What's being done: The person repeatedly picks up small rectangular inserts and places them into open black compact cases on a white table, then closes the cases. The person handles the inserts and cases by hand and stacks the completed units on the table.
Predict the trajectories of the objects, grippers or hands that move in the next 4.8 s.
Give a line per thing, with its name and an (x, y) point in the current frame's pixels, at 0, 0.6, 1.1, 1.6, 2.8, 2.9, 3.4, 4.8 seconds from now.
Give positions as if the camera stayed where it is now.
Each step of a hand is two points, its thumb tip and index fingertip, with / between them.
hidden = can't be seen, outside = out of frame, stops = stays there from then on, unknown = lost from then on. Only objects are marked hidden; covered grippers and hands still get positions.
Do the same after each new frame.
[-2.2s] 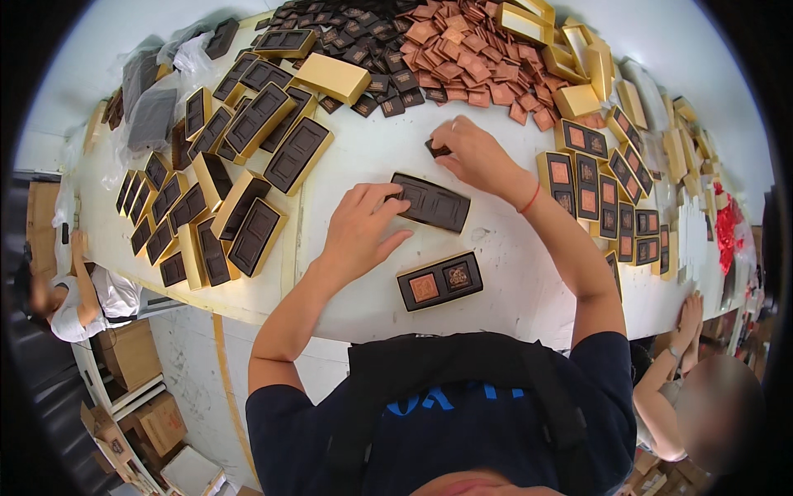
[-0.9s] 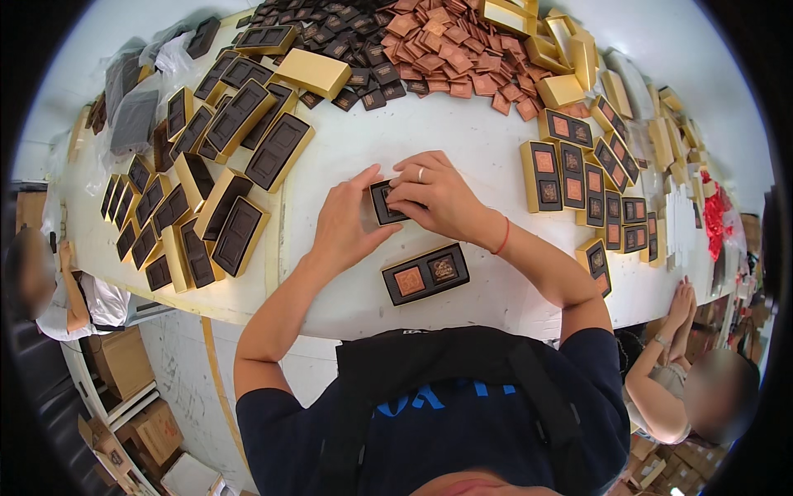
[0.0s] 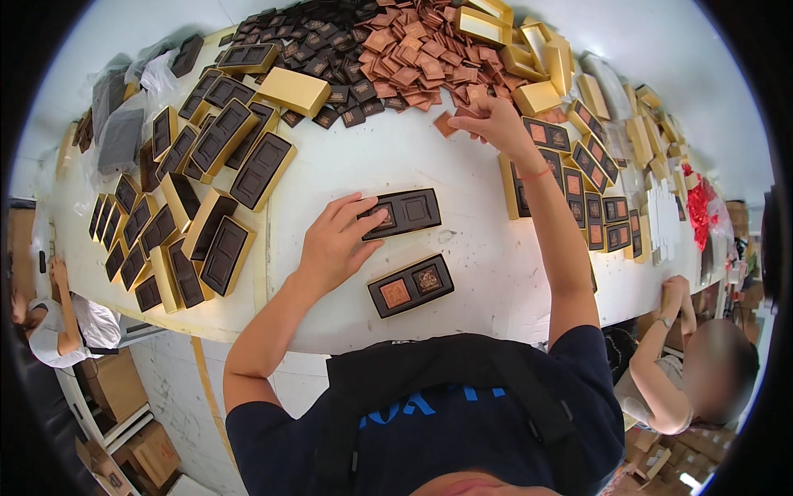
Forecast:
gold box with black tray: (400, 213) (397, 211) (393, 215) (420, 265) stops
gold box with black tray: (222, 135) (222, 135) (222, 135) (222, 135) (377, 207) (379, 206) (375, 207) (387, 218)
dark brown square insert: (382, 216) (379, 214) (376, 218) (409, 269) stops
copper square insert: (446, 124) (417, 192) (406, 212) (434, 259) stops
copper square insert: hidden (438, 167) (438, 167) (438, 167) (377, 212) (378, 212) (376, 214) (383, 227)
left hand: (374, 244)/(385, 214) (375, 245)/(386, 214) (376, 247)/(388, 216) (319, 203)/(306, 174) (377, 242)/(383, 213) (377, 241)/(384, 214) (377, 244)/(380, 219) (380, 248)/(372, 218)
right hand: (455, 119)/(463, 122) (429, 192)/(426, 175) (427, 216)/(427, 202) (456, 224)/(451, 197) (423, 181)/(406, 171) (426, 159)/(413, 150) (360, 101)/(354, 101) (414, 233)/(398, 194)

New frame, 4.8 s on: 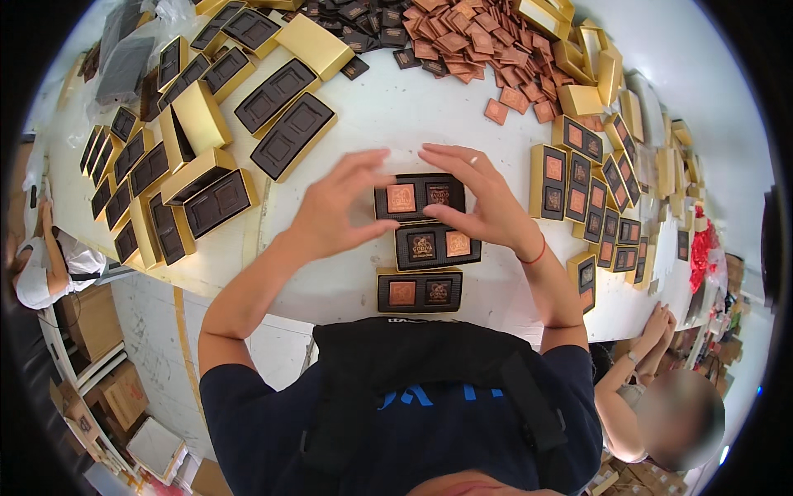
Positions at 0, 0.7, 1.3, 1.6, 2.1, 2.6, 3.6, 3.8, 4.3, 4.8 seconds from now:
gold box with black tray: (420, 196) (426, 209) (411, 170) (402, 169) (388, 166) (408, 185) (414, 191) (415, 193) (447, 220) (447, 220)
gold box with black tray: (292, 135) (292, 135) (292, 135) (292, 135) (292, 135) (292, 135) (292, 135) (292, 135) (294, 133) (390, 149)
copper square insert: (400, 198) (406, 209) (389, 189) (380, 177) (370, 173) (392, 188) (397, 192) (398, 193) (431, 217) (431, 217)
dark brown square insert: (437, 195) (443, 209) (430, 200) (423, 194) (469, 149) (444, 180) (433, 192) (433, 193) (466, 225) (466, 225)
copper square insert: (496, 112) (496, 112) (496, 112) (496, 112) (496, 112) (496, 112) (496, 112) (496, 112) (496, 112) (424, 130)
left hand: (390, 220)/(390, 186) (394, 242)/(398, 183) (384, 200)/(405, 195) (369, 172)/(367, 147) (362, 169)/(357, 148) (383, 185)/(380, 159) (393, 219)/(408, 187) (395, 218)/(408, 190) (292, 160)/(265, 119) (380, 180)/(365, 122)
right hand: (431, 210)/(423, 166) (450, 225)/(444, 184) (452, 218)/(432, 170) (461, 198)/(458, 168) (469, 163)/(464, 145) (466, 191)/(452, 181) (447, 211)/(435, 191) (445, 216)/(432, 192) (492, 157)/(492, 135) (435, 139)/(423, 120)

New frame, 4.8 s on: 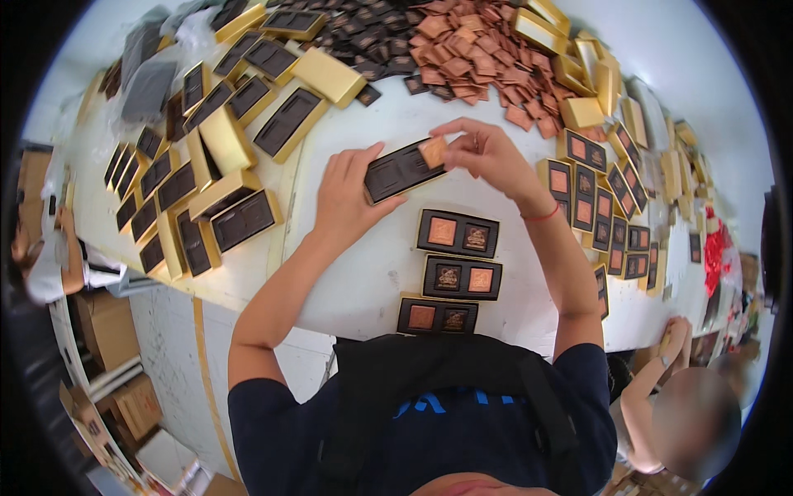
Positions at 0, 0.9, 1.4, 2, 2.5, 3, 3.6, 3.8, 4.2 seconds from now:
gold box with black tray: (404, 170) (411, 174) (412, 176) (409, 176) (403, 176) (403, 198) stops
gold box with black tray: (287, 122) (287, 122) (287, 122) (287, 122) (292, 121) (330, 132) (359, 153) (373, 141) (373, 142)
copper square insert: (434, 151) (395, 178) (397, 179) (395, 180) (390, 180) (401, 215) stops
dark brown square insert: (368, 94) (368, 94) (409, 135) (426, 170) (415, 175) (404, 179) stops
dark brown square insert: hidden hidden hidden hidden (412, 83) (407, 71) (347, 161) (348, 152) (349, 151)
left hand: (396, 200)/(380, 146) (387, 203)/(392, 182) (388, 198)/(404, 177) (383, 201)/(391, 188) (296, 144)/(269, 113) (318, 173)/(291, 140) (362, 181)/(348, 147) (355, 183)/(358, 159) (356, 184)/(358, 162)
right hand: (445, 159)/(432, 141) (392, 124)/(400, 106) (426, 142)/(420, 131) (446, 186)/(431, 177) (405, 196)/(397, 165) (424, 81)/(414, 75) (365, 151)/(364, 140) (401, 121)/(401, 106) (457, 73)/(455, 74)

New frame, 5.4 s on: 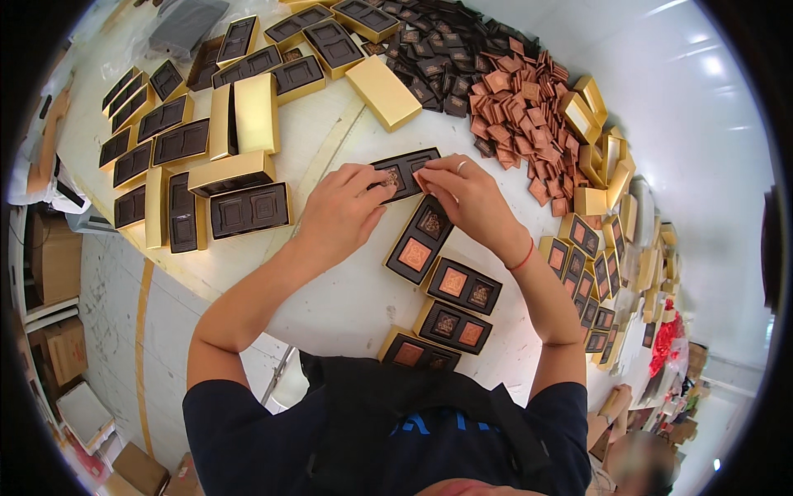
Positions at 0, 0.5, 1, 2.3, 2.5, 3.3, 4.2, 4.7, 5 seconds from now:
gold box with black tray: (404, 175) (402, 174) (403, 178) (464, 250) stops
gold box with black tray: (383, 93) (383, 93) (383, 93) (398, 190) (400, 191) (403, 193) (402, 193) (410, 219) (410, 219)
gold box with black tray: (232, 174) (232, 174) (232, 174) (232, 174) (232, 174) (232, 174) (232, 174) (244, 168) (255, 175)
dark brown square insert: (389, 180) (387, 178) (387, 180) (454, 259) stops
copper square insert: (423, 180) (421, 175) (422, 175) (480, 240) stops
copper square insert: hidden hidden hidden (457, 169) (432, 195) (422, 194) (426, 206) (428, 214) (428, 214)
dark brown square insert: hidden hidden hidden hidden hidden (402, 101) (392, 194) (394, 227) (394, 227)
left hand: (377, 209)/(391, 190) (376, 205)/(389, 186) (382, 209)/(389, 185) (371, 218)/(385, 159) (375, 217)/(387, 164) (375, 219)/(391, 166) (382, 223)/(388, 153) (245, 175)/(240, 151) (254, 170)/(249, 147)
right hand: (428, 189)/(425, 180) (428, 182)/(422, 167) (429, 174)/(429, 160) (460, 175)/(462, 163) (436, 197)/(434, 191) (409, 106)/(400, 89) (396, 193)/(398, 183) (388, 193)/(396, 173) (414, 102)/(408, 92)

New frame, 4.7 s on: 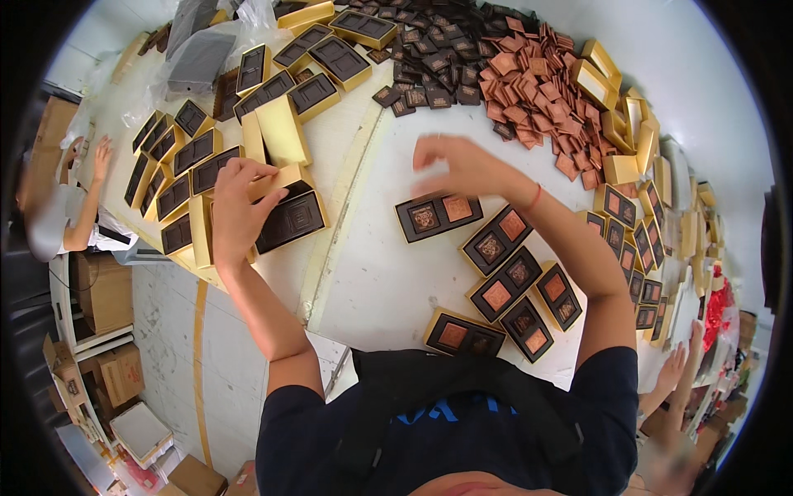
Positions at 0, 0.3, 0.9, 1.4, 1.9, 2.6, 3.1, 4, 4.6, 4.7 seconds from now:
gold box with black tray: (278, 186) (288, 191) (303, 173) (357, 157) (400, 167) (410, 167) stops
dark brown square insert: hidden hidden (456, 127) (462, 141) (431, 140) (426, 163) (432, 154) (428, 164) hidden hidden
copper square insert: hidden hidden hidden hidden hidden hidden hidden (525, 116) (401, 171) (401, 172)
left hand: (280, 192)/(271, 171) (288, 186)/(279, 166) (311, 185)/(299, 160) (376, 187)/(383, 165) (391, 197)/(385, 146) (402, 193)/(399, 141) (399, 196)/(400, 143) (400, 198)/(398, 139) (389, 199)/(382, 151) (389, 199)/(382, 151)
right hand: (417, 189)/(422, 170) (428, 98)/(421, 90) (469, 143)/(444, 117) (464, 151)/(462, 129) (437, 151)/(425, 134) (448, 168)/(430, 155) (434, 156)/(432, 148) (520, 116)/(528, 109) (416, 180)/(409, 159) (416, 180)/(408, 161)

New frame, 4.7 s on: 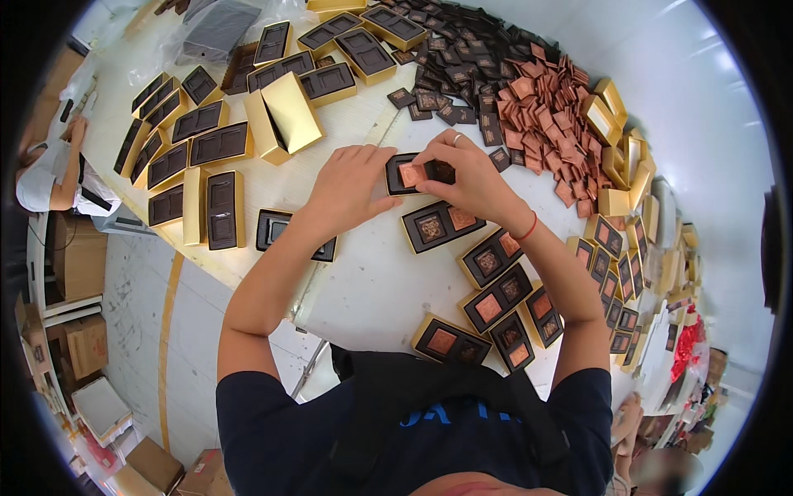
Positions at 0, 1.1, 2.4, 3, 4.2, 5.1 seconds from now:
gold box with black tray: (423, 174) (466, 250) stops
gold box with black tray: (296, 236) (386, 179) (452, 181) (451, 181) (439, 155) (432, 156)
copper square insert: (411, 175) (455, 259) stops
dark brown square insert: (499, 159) (502, 158) (432, 183) (430, 183) (419, 155) (416, 156)
copper square insert: hidden hidden (532, 155) (480, 170) hidden (448, 155)
left hand: (393, 200)/(394, 151) (367, 206)/(368, 161) (423, 207)/(433, 184) (421, 207)/(431, 186) (409, 179)/(419, 157) (411, 179)/(415, 160)
right hand: (424, 185)/(420, 165) (492, 187)/(498, 170) (530, 148)/(536, 144) (489, 162)/(488, 156) (430, 214)/(433, 210) (461, 186)/(450, 163)

